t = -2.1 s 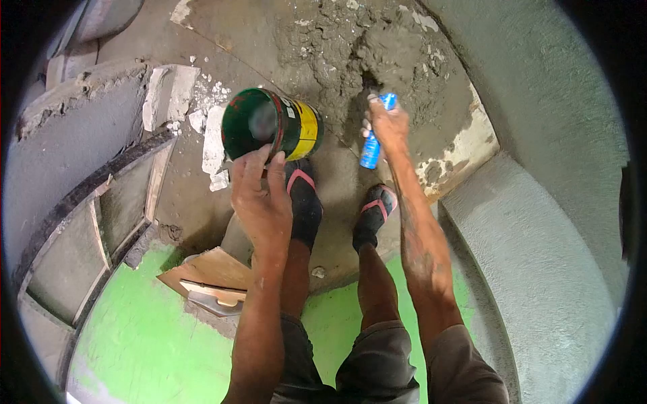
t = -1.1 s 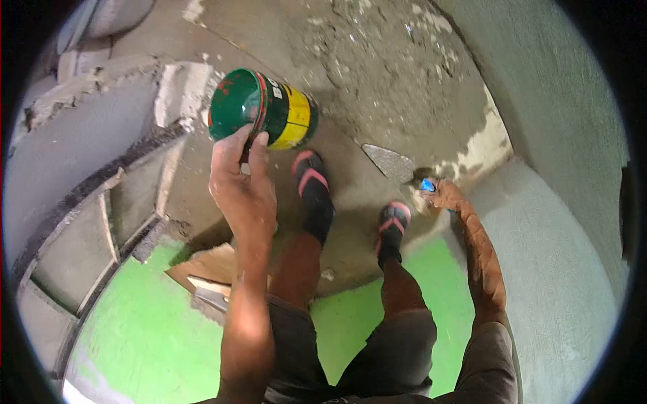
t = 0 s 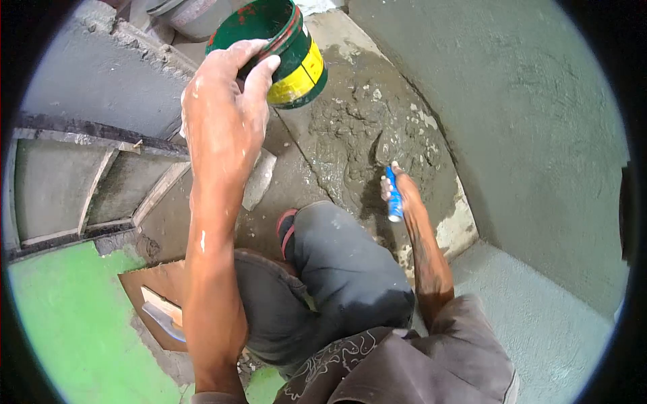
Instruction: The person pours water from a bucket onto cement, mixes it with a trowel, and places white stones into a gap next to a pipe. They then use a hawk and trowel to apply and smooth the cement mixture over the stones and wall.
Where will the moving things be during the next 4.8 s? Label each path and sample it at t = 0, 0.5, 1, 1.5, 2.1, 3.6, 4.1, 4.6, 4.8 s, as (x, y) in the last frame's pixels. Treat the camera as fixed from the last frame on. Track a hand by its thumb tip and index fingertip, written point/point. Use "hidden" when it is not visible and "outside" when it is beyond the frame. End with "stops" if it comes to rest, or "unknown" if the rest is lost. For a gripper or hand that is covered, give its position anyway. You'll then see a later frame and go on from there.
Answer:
green bucket with yellow label: (278, 55) (266, 89) (321, 100) (326, 94) (350, 96) (352, 121) (374, 116) (356, 108) (360, 102)
pointed trowel with blue handle: (388, 170) (410, 207) (406, 200) (415, 186) (423, 180) (445, 161) (432, 135) (429, 168) (415, 177)
left hand: (269, 64)/(259, 50) (249, 103)/(240, 88) (302, 103)/(286, 82) (310, 93)/(294, 73) (335, 106)/(321, 86) (330, 142)/(318, 122) (354, 137)/(346, 116) (338, 120)/(327, 103) (344, 113)/(333, 94)
right hand: (393, 158)/(384, 173) (410, 207)/(409, 222) (400, 208)/(405, 214) (412, 197)/(423, 195) (420, 194)/(426, 184) (448, 176)/(451, 167) (435, 152)/(437, 154) (427, 189)/(434, 179) (417, 197)/(423, 182)

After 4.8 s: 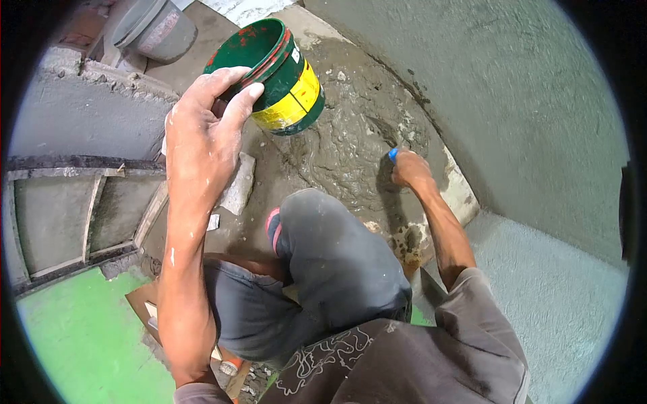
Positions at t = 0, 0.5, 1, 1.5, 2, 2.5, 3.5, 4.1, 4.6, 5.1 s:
green bucket with yellow label: (271, 77) (281, 93) (264, 111) (246, 111) (252, 108) (237, 117) (212, 117) (200, 118) (218, 102) (283, 87)
pointed trowel with blue handle: (393, 153) (413, 243) (384, 240) (369, 194) (388, 174) (350, 203) (306, 155) (339, 126) (382, 156) (410, 172)
left hand: (254, 92)/(244, 78) (250, 99)/(240, 84) (235, 116)/(225, 101) (223, 116)/(214, 99) (231, 109)/(223, 90) (213, 121)/(204, 103) (196, 125)/(190, 112) (187, 128)/(180, 115) (199, 115)/(193, 104) (264, 98)/(254, 82)
right hand: (399, 173)/(403, 156) (408, 256)/(414, 250) (382, 252)/(385, 251) (364, 199)/(377, 201) (392, 169)/(387, 183) (347, 208)/(364, 206) (297, 156)/(313, 166) (346, 119)/(338, 132) (389, 148)/(379, 164) (418, 165)/(408, 179)

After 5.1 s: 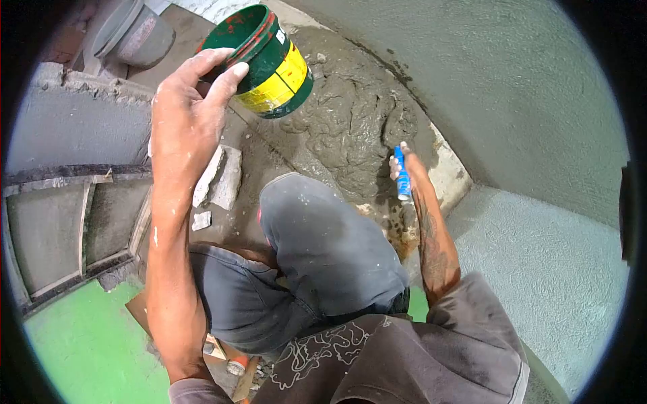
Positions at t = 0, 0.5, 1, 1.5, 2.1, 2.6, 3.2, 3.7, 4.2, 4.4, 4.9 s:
green bucket with yellow label: (259, 62) (292, 62) (306, 63) (300, 63) (297, 58) (282, 64) (291, 62) (316, 64) (302, 71) (301, 71) (294, 62)
pointed trowel with blue handle: (398, 148) (414, 212) (395, 165) (421, 169) (407, 141) (403, 121) (398, 139) (396, 157) (378, 181) (385, 165) (398, 136)
left hand: (241, 73)/(230, 61) (268, 67)/(255, 53) (284, 69)/(270, 56) (280, 67)/(265, 56) (276, 66)/(262, 55) (259, 75)/(246, 65) (270, 66)/(259, 55) (298, 66)/(283, 52) (278, 74)/(268, 63) (277, 72)/(265, 62) (275, 67)/(264, 59)
right hand: (405, 141)/(397, 155) (408, 215)/(418, 216) (387, 168)/(390, 179) (411, 174)/(426, 172) (410, 155)/(415, 145) (405, 135)/(409, 135) (404, 157)/(406, 149) (398, 175)/(403, 168) (366, 190)/(370, 193) (374, 167)/(379, 172) (388, 137)/(388, 154)

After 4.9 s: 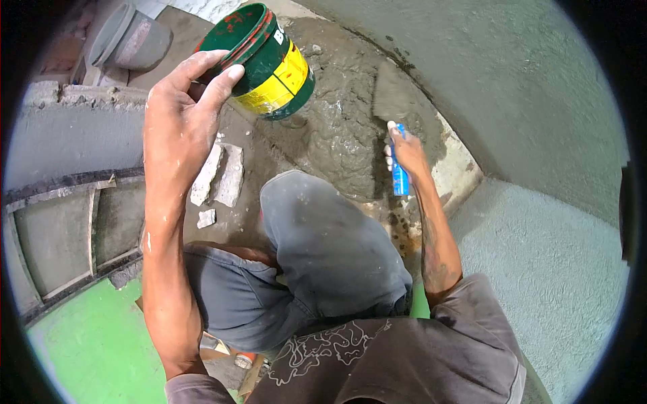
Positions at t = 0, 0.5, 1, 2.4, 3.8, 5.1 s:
green bucket with yellow label: (260, 62) (263, 61) (252, 76) (234, 73) (237, 70) (228, 77)
pointed trowel with blue handle: (398, 128) (399, 152) (406, 134) (388, 122) (404, 125) (392, 108)
left hand: (237, 71)/(229, 63) (242, 70)/(233, 58) (227, 90)/(222, 77) (211, 88)/(205, 76) (225, 88)/(217, 75) (205, 90)/(200, 81)
right hand: (387, 129)/(389, 147) (396, 148)/(395, 168) (400, 141)/(410, 158) (382, 130)/(400, 129) (403, 140)/(410, 138) (385, 123)/(401, 120)

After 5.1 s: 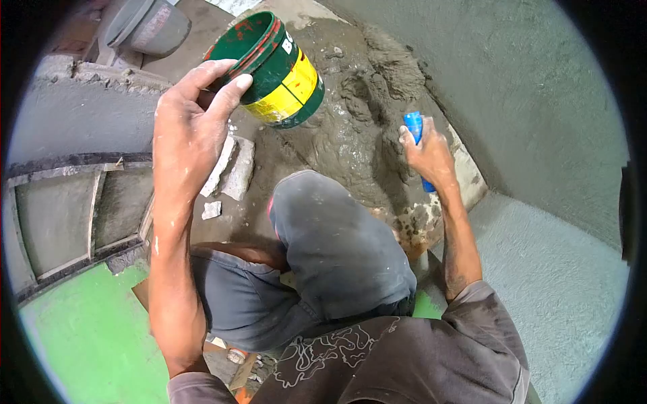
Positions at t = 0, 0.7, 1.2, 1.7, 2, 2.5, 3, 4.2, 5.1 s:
green bucket with yellow label: (268, 70) (262, 69) (240, 69) (212, 94) (219, 100) (213, 101) (213, 98) (155, 106) (153, 109)
pointed trowel with blue handle: (411, 118) (406, 195) (384, 131) (400, 253) (388, 216) (389, 146) (353, 176) (342, 58) (368, 42)
left hand: (245, 80)/(237, 70) (235, 81)/(226, 71) (214, 85)/(208, 74) (180, 107)/(171, 94) (179, 113)/(173, 96) (179, 111)/(172, 95) (181, 112)/(176, 98) (146, 121)/(142, 112) (147, 121)/(142, 111)
right hand: (405, 132)/(419, 130) (398, 202)/(400, 209) (382, 146)/(396, 135) (395, 263)/(398, 259) (387, 227)/(390, 224) (395, 144)/(386, 159) (346, 181)/(362, 186) (348, 70)/(355, 60) (388, 52)/(385, 46)

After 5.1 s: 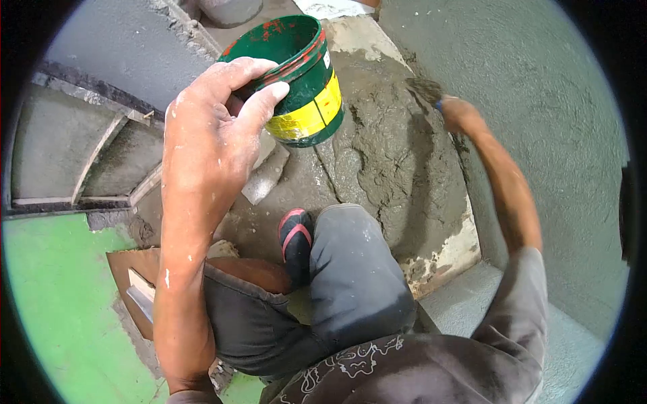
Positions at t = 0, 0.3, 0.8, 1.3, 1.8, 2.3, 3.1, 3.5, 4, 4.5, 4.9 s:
green bucket with yellow label: (288, 81) (302, 92) (300, 77) (287, 91) (298, 96) (305, 101) (320, 100) (330, 103) (333, 104) (340, 101) (337, 110)
pointed trowel with blue handle: (437, 103) (454, 152) (437, 100) (443, 140) (456, 181) (444, 190) (436, 204) (436, 229) (416, 200) (433, 195) (417, 270)
left hand: (278, 90)/(265, 73) (294, 104)/(282, 86) (295, 86)/(293, 76) (282, 102)/(281, 93) (290, 109)/(290, 100) (298, 115)/(297, 105) (310, 114)/(309, 106) (319, 117)/(318, 108) (320, 119)/(319, 111) (327, 116)/(326, 107) (322, 125)/(322, 115)
right hand: (451, 119)/(449, 113) (472, 163)/(465, 147) (442, 110)/(446, 106) (449, 154)/(450, 140) (458, 204)/(466, 184) (438, 210)/(449, 204) (430, 219)/(441, 217) (431, 241)/(440, 237) (407, 211)/(408, 216) (427, 206)/(438, 202) (412, 273)/(413, 278)

